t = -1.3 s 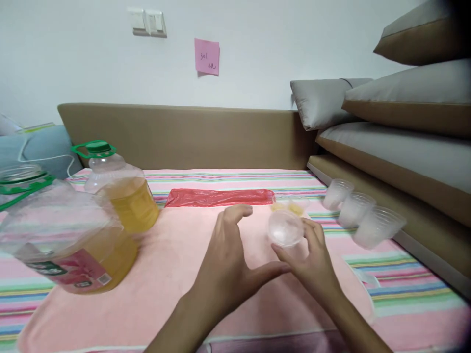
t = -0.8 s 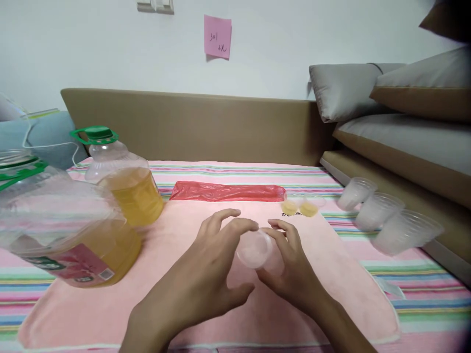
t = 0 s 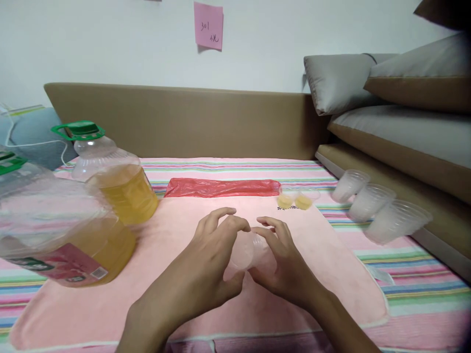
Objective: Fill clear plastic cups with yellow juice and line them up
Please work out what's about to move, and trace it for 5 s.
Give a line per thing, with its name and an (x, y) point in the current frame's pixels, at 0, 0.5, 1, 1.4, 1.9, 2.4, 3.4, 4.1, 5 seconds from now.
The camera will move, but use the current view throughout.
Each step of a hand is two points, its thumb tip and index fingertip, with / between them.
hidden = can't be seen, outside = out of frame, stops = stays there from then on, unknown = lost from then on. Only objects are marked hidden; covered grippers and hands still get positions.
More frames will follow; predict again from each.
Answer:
stack of clear plastic cups: (252, 252) (255, 251) (257, 253) (259, 253) (272, 238) (461, 234) (437, 257) stops
clear plastic cup: hidden (243, 248) (238, 249) (238, 250) (226, 236) (220, 235) (232, 244) (242, 242) (241, 243)
left hand: (227, 270)/(251, 235) (230, 267)/(249, 230) (226, 266)/(242, 227) (225, 267)/(240, 226) (211, 253)/(206, 209) (213, 246)/(217, 216) (223, 251)/(233, 227) (219, 225)/(218, 214) (215, 240)/(215, 242)
right hand: (255, 263)/(250, 233) (254, 261)/(254, 227) (254, 262)/(252, 239) (254, 263)/(254, 245) (275, 251)/(279, 232) (412, 235)/outside (403, 250)/outside (250, 254)/(265, 224) (237, 244)/(255, 218)

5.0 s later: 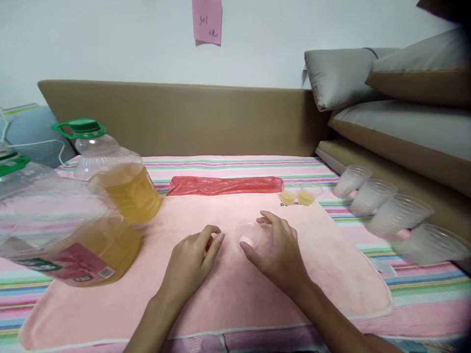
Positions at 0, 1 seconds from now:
clear plastic cup: (248, 239) (247, 253)
left hand: (221, 236)/(220, 239) outside
right hand: (244, 240)/(260, 214) (282, 240)/(277, 224)

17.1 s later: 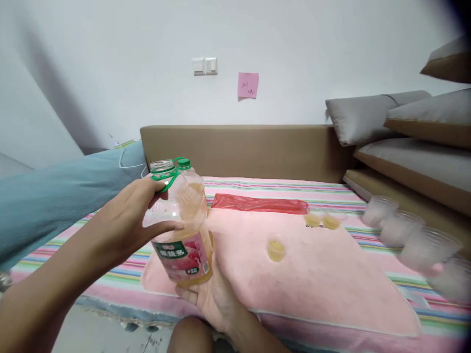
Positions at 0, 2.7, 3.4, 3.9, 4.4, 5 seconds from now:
clear plastic cup: (276, 248) (276, 248) (280, 246) (280, 245) (281, 245) (288, 222)
uncapped juice jug with pink label: (179, 231) (167, 216) stops
right hand: (219, 249)/(184, 252) (307, 231)/(315, 246) (275, 250)/(286, 231) (274, 246)/(285, 234) (276, 245)/(286, 235) (287, 222)/(300, 214)

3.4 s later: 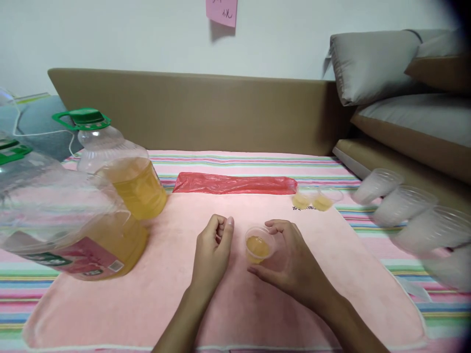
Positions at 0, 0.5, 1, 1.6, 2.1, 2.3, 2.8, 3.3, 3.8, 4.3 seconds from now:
clear plastic cup: (259, 244) (260, 244) (260, 244) (271, 213) (281, 194) stops
left hand: (231, 219)/(228, 236) (222, 218)/(223, 238) (222, 217)/(223, 239) (217, 215)/(219, 238) (220, 215)/(222, 237) (221, 215)/(223, 237) (222, 216)/(224, 238) (222, 216)/(224, 239) (222, 215)/(223, 238) (238, 223)/(235, 245)
right hand: (252, 261)/(269, 230) (250, 255)/(268, 234) (253, 252)/(268, 234) (270, 215)/(289, 203) (275, 189)/(296, 180) (278, 191)/(295, 182) (279, 194)/(297, 182) (278, 195)/(295, 183) (284, 190)/(296, 176) (287, 277)/(285, 293)

